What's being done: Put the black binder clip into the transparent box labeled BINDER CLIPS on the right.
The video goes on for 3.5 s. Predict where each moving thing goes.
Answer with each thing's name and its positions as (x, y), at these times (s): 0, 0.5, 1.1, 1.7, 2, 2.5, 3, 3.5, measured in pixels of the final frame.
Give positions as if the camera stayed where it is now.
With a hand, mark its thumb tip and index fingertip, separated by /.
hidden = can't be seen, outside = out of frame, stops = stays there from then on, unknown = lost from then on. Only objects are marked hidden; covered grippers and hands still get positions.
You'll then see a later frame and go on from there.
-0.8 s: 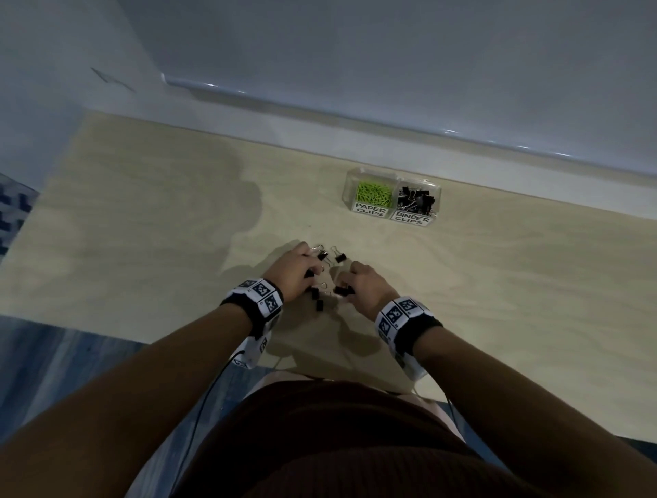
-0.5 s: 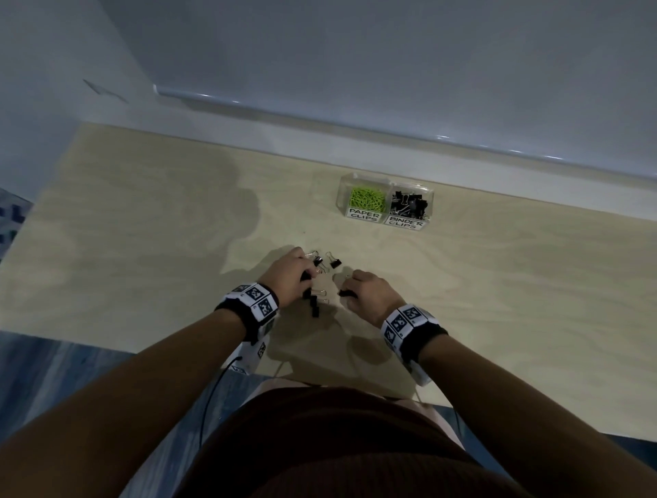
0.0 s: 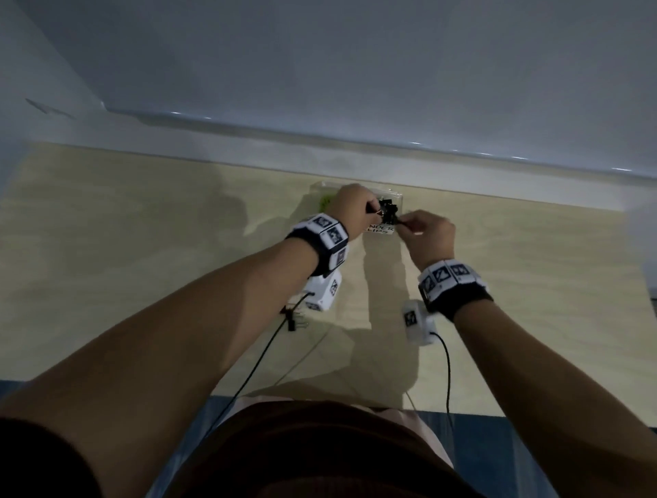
black binder clip: (309, 274) (309, 274) (311, 265) (317, 289) hidden hidden hidden hidden
black binder clip: (284, 310) (284, 310) (284, 310) (281, 307) (288, 313) (294, 313) (302, 306) (331, 247)
black binder clip: (292, 325) (292, 325) (292, 325) (292, 325) (305, 323) (325, 320) (348, 317) (394, 199)
left hand: (381, 218)/(379, 210) (316, 223)/(317, 217) (274, 289)/(277, 275) (278, 310)/(277, 306) (282, 311)/(293, 299) (293, 314)/(304, 301) (295, 311)/(301, 300) (340, 251)/(339, 240)
right hand: (397, 228)/(397, 222) (373, 235)/(363, 232) (308, 273)/(305, 269) (315, 295)/(310, 296) (300, 343)/(289, 334) (329, 334)/(328, 324) (345, 317)/(344, 313) (393, 204)/(389, 198)

